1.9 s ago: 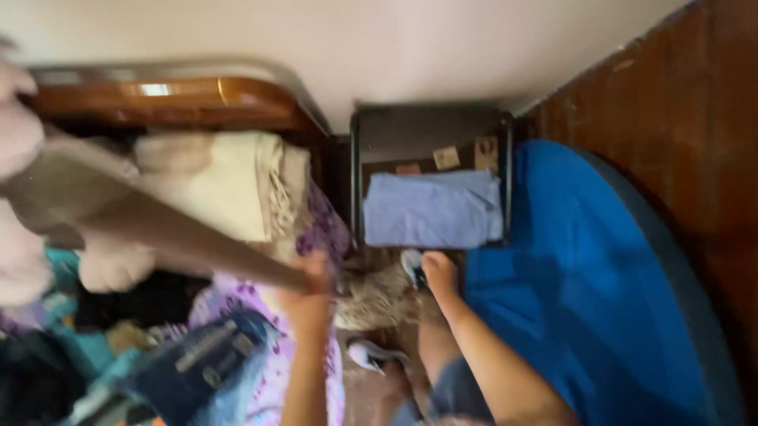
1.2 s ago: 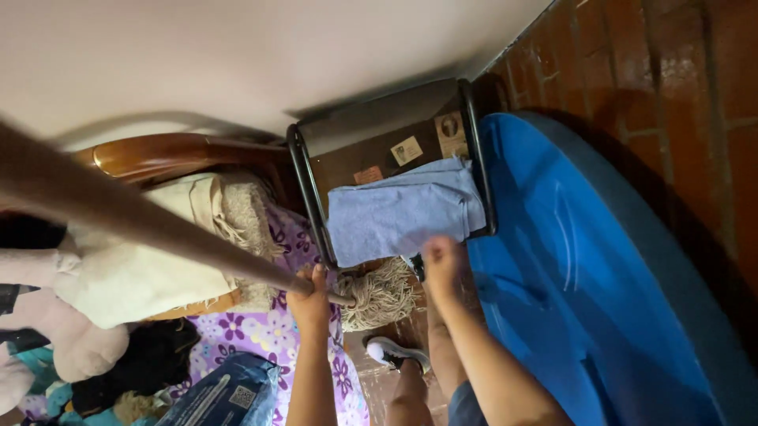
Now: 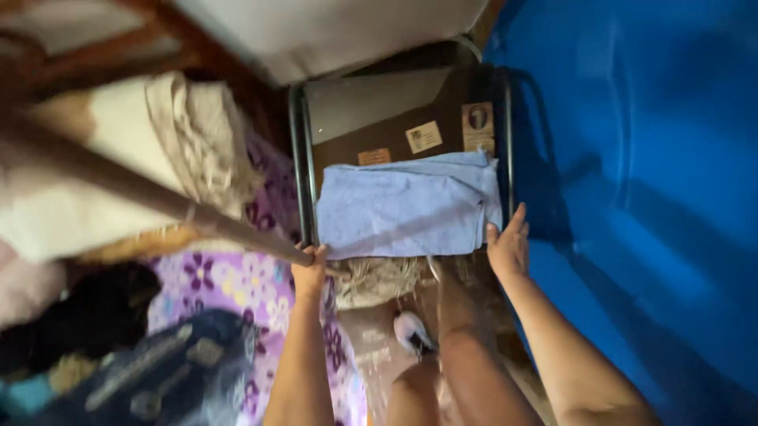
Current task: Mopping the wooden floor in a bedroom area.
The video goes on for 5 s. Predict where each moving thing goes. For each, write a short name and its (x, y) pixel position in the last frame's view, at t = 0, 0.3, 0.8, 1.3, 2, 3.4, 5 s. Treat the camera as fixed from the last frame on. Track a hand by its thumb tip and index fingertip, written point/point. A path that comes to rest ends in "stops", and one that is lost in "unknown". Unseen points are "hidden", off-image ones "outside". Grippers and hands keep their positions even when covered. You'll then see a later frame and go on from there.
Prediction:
string mop with wooden handle: (296, 257) (301, 344) outside outside outside (294, 290) (206, 358)
small black glass-top table with blue towel: (403, 168) (417, 234) (437, 314) (449, 334) stops
left hand: (324, 249)/(321, 257) (332, 319)/(320, 303) (333, 413)/(340, 406) outside outside outside outside
right hand: (491, 228)/(523, 208) (505, 301)/(527, 276) (523, 369)/(547, 343) outside outside (315, 263)/(312, 263) (197, 340)/(213, 354)

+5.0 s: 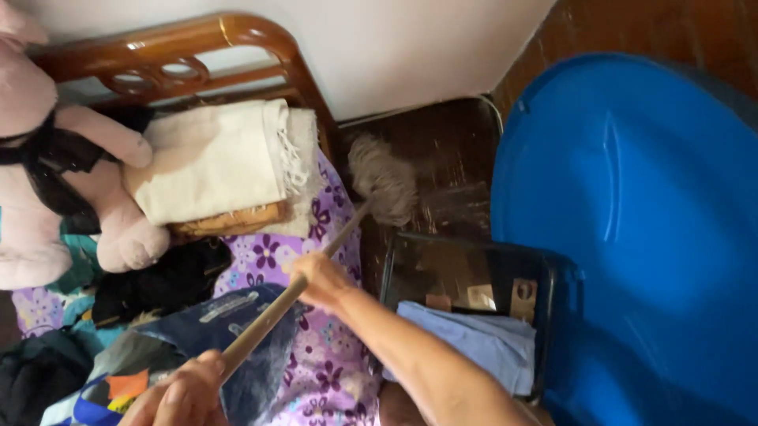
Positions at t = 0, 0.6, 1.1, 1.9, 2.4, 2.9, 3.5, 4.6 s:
string mop with wooden handle: (310, 272) (316, 269) (298, 265) (379, 223) (415, 201) (365, 215) (453, 312) hidden
left hand: (208, 395)/(179, 381) (263, 348)/(267, 379) (192, 313)/(203, 337) (280, 202)/(276, 230) (404, 264)/(391, 298) (387, 202)/(373, 207) outside unknown
right hand: (287, 275)/(299, 286) (302, 263)/(313, 265) (284, 264)/(293, 268) (358, 226)/(360, 228) (377, 196)/(387, 202) (360, 198)/(349, 206) (391, 234)/(409, 255) outside

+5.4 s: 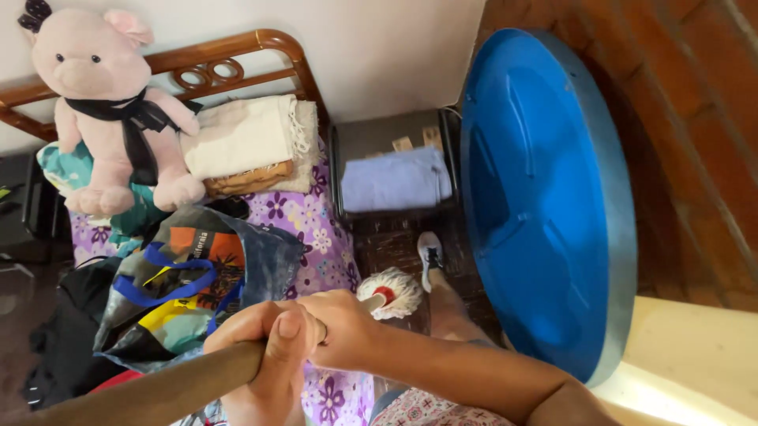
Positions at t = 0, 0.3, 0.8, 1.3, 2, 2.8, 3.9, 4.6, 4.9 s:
string mop with wooden handle: (326, 330) (338, 259) (339, 200) (370, 191) (361, 264) (394, 290) (354, 342) (413, 391) (422, 420)
left hand: (296, 320)/(303, 350) (288, 235)/(291, 269) (316, 177)/(322, 202) (316, 209)/(314, 227) (322, 323)/(309, 343) (340, 336)/(331, 358) (332, 425)/outside outside outside
right hand: (301, 333)/(303, 331) (310, 277)/(331, 285) (313, 230)/(333, 234) (351, 233)/(362, 235) (352, 284)/(358, 287) (376, 308)/(386, 312) (341, 348)/(352, 349) (392, 394)/(396, 396) (410, 407)/(417, 408)

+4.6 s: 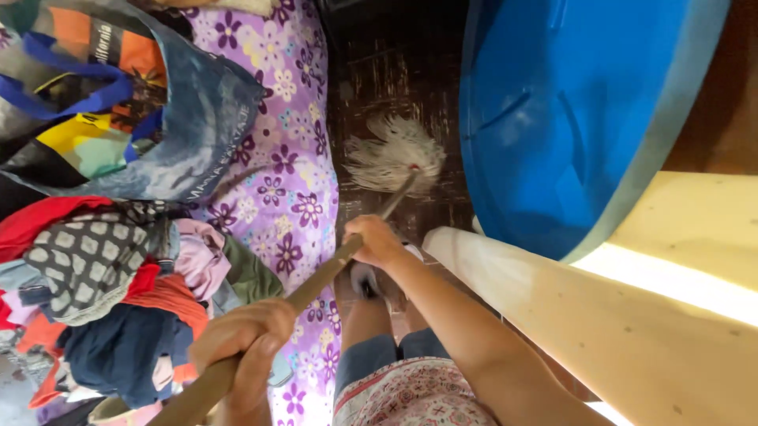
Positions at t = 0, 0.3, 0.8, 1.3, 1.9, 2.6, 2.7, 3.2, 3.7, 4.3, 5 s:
string mop with wooden handle: (361, 238) (367, 267) (261, 356) (314, 339) (334, 368) outside outside outside outside outside outside
left hand: (279, 345)/(263, 360) (296, 383)/(274, 404) outside outside outside outside outside outside outside outside outside
right hand: (345, 246)/(349, 248) (362, 260)/(369, 262) (278, 325)/(279, 331) (318, 328)/(316, 326) (341, 348)/(342, 349) (301, 420)/(303, 418) (323, 419)/(323, 413) (365, 418)/(366, 416) outside outside outside

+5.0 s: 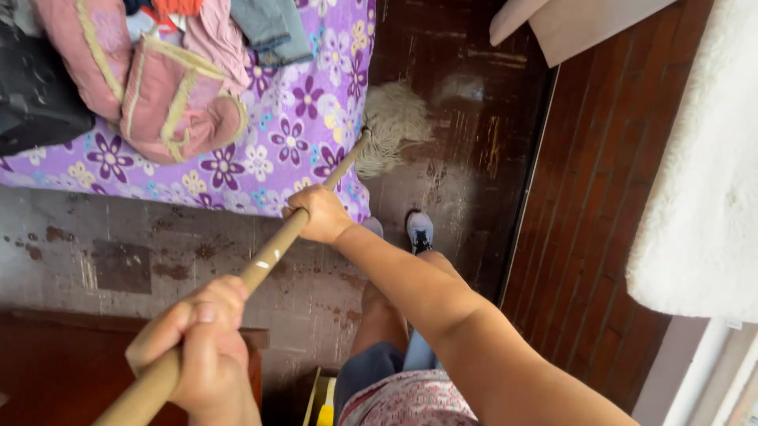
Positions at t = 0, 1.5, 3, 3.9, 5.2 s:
string mop with wooden handle: (308, 209) (334, 296) outside (498, 334) (435, 366)
left hand: (210, 317)/(193, 346) (207, 406)/outside outside/(493, 425) (491, 345)/(486, 361) (445, 376)/(419, 376)
right hand: (292, 219)/(294, 220) (315, 292)/(318, 291) (453, 385)/(452, 395) (471, 286)/(465, 292) (415, 307)/(410, 321)

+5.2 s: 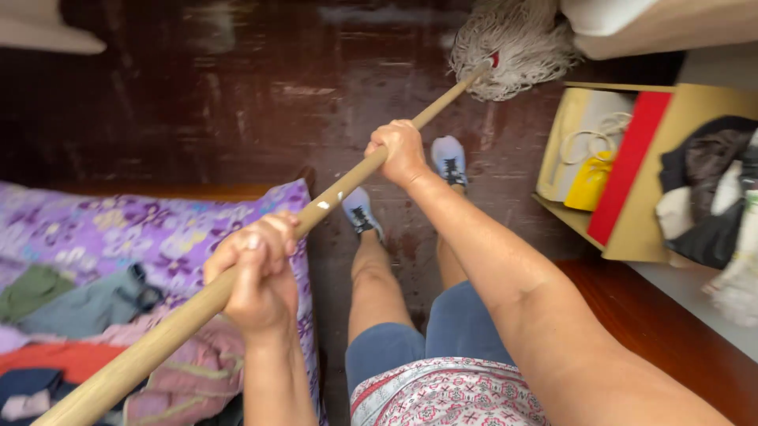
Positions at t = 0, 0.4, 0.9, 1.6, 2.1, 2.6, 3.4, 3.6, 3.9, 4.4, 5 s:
string mop with wooden handle: (388, 150) (249, 232) (428, 207) (204, 329) (382, 275) (354, 306) (366, 356) (425, 333) (371, 360) (370, 357) (502, 308)
left hand: (259, 236)/(264, 271) (53, 365)/(84, 391) (341, 253)/(347, 277) outside (288, 350)/(296, 370) (259, 392)/(265, 409) outside (359, 415)/outside outside outside (462, 328)/(465, 343)
right hand: (364, 145)/(380, 153) (236, 230)/(247, 230) (405, 200)/(408, 203) (205, 312)/(208, 312) (366, 264)/(373, 265) (340, 286)/(349, 291) (347, 341)/(351, 340) (401, 311)/(409, 315) (355, 334)/(365, 337) (353, 340)/(363, 342) (487, 286)/(497, 289)

